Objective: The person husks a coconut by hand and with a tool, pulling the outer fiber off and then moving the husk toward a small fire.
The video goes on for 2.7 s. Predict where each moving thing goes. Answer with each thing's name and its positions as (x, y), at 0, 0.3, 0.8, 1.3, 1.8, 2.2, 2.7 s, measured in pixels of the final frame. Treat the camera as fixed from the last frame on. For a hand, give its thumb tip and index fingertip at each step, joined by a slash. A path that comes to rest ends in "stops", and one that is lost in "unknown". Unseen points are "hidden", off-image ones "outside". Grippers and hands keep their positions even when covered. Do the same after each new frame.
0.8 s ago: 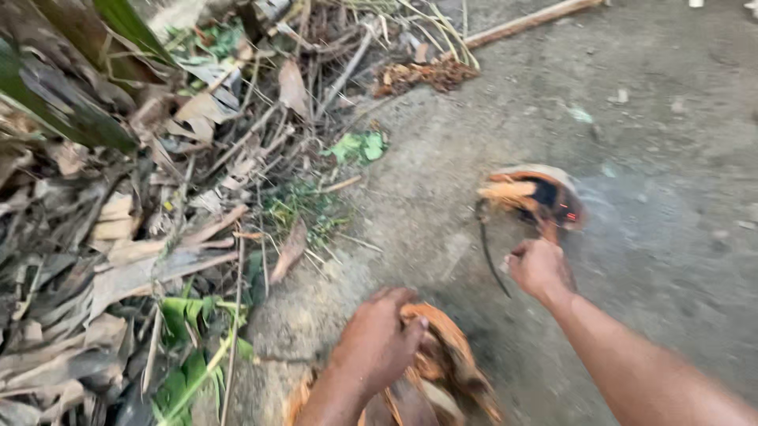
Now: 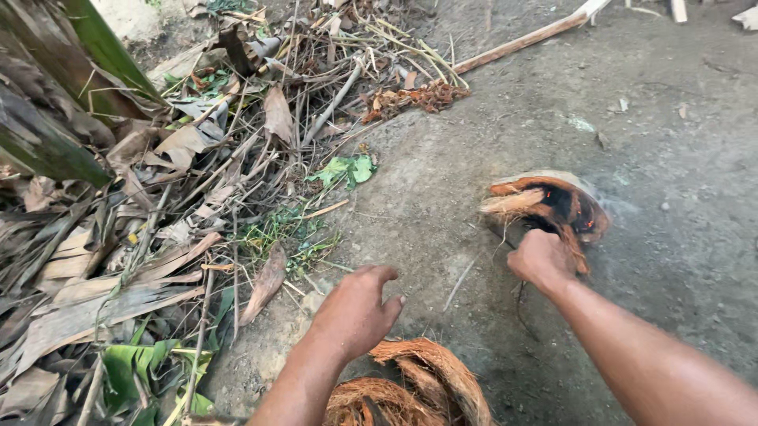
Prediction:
thin black strip: (520, 288) (536, 301) (578, 299) (625, 247) (616, 237) (602, 181) (568, 205)
left hand: (398, 303)/(393, 277) (414, 311)/(410, 284) (404, 315)/(401, 289) (415, 315)/(409, 290) (403, 319)/(398, 294) (399, 315)/(392, 289) (390, 306)/(389, 282)
right hand: (518, 255)/(529, 249) (542, 262)/(554, 255) (579, 261)/(583, 251) (615, 222)/(619, 217) (602, 206)/(608, 196) (604, 186)/(610, 179) (573, 216)/(577, 212)

